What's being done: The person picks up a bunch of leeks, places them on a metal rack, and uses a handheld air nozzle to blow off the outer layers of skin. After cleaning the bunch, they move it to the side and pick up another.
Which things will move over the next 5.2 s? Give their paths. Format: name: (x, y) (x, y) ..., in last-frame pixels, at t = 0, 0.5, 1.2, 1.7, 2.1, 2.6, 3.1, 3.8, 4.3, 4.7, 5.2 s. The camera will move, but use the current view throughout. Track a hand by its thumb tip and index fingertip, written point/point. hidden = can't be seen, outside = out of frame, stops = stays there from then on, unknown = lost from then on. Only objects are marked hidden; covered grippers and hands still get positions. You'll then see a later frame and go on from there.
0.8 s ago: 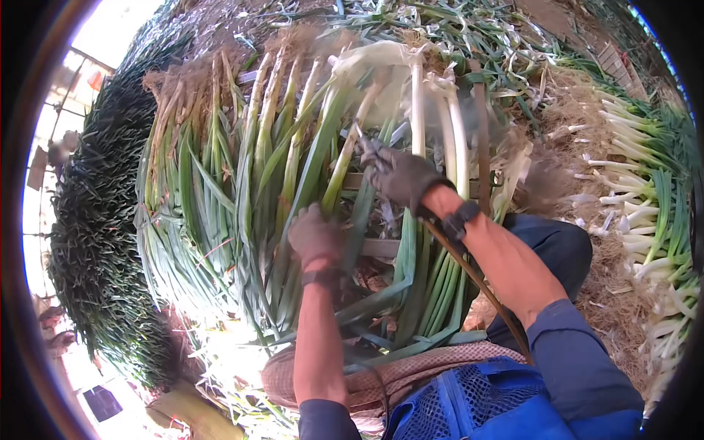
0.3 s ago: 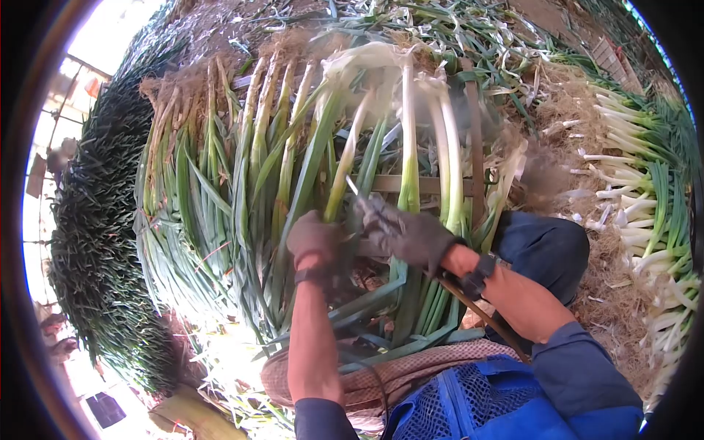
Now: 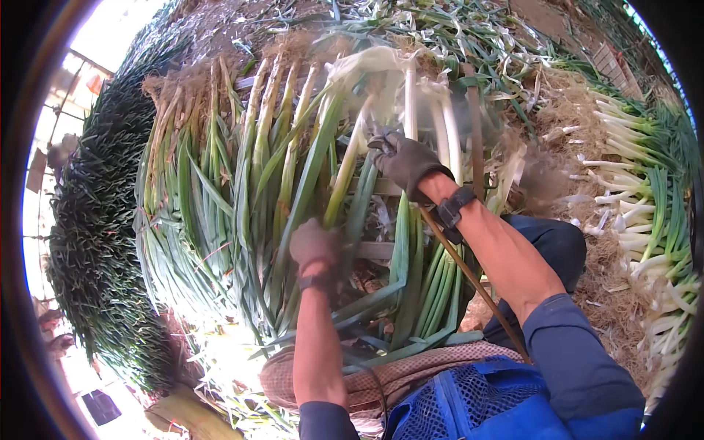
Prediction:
metal air nozzle with hose: (380, 143) (386, 176) (414, 185) (410, 205) (407, 190) (386, 208) (348, 199) (340, 166) (346, 108) (341, 212) (345, 153)
slender leek: (330, 213) (327, 210) (395, 220) (389, 218) stops
long leek: hidden hidden (317, 176) (317, 176) (315, 175) (314, 175) (310, 206) (309, 190) (311, 181) (312, 203) (311, 208)
peeled leek skin with long leaves: (326, 134) (326, 134) (326, 134) (326, 134) (335, 138) (351, 48) stops
left hand: (335, 230)/(321, 226) (334, 229)/(321, 218) (408, 240)/(390, 240) (349, 202)/(318, 177) (343, 162)/(344, 158) (318, 182)/(305, 177) (363, 226)/(357, 226) (328, 202)/(321, 195) (321, 194)/(305, 191) (327, 215)/(305, 217) (318, 223)/(308, 226)
right hand: (372, 160)/(381, 138) (382, 200)/(381, 174) (425, 215)/(418, 178) (418, 238)/(414, 202) (428, 234)/(419, 203) (412, 246)/(401, 214) (361, 231)/(362, 204) (347, 194)/(348, 163) (341, 116)/(345, 101) (355, 245)/(351, 201) (347, 183)/(351, 161)

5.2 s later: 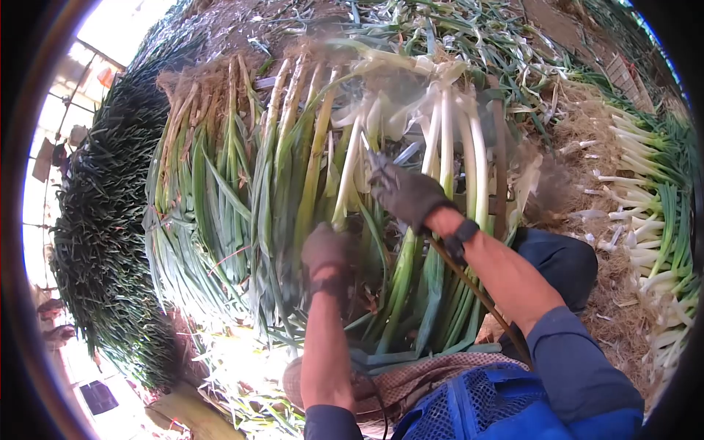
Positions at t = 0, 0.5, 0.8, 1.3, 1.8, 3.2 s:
metal air nozzle with hose: (376, 163) (388, 142) (386, 196) (466, 186) (446, 204) (431, 160)
long leek: (339, 218) (345, 220) (339, 218) (381, 173) (387, 197) (404, 189)
peeled leek skin with green leaves: hidden hidden hidden (405, 132) (405, 132) (392, 42)
left hand: (344, 233)/(332, 236) (350, 238)/(340, 238) (346, 232)/(334, 222) (379, 183)/(368, 179) (385, 187)/(346, 167) (356, 29)/(367, 40)
right hand: (378, 194)/(381, 171) (382, 171)/(392, 149) (390, 233)/(388, 193) (475, 239)/(463, 195) (464, 245)/(459, 212) (438, 191)/(434, 177)

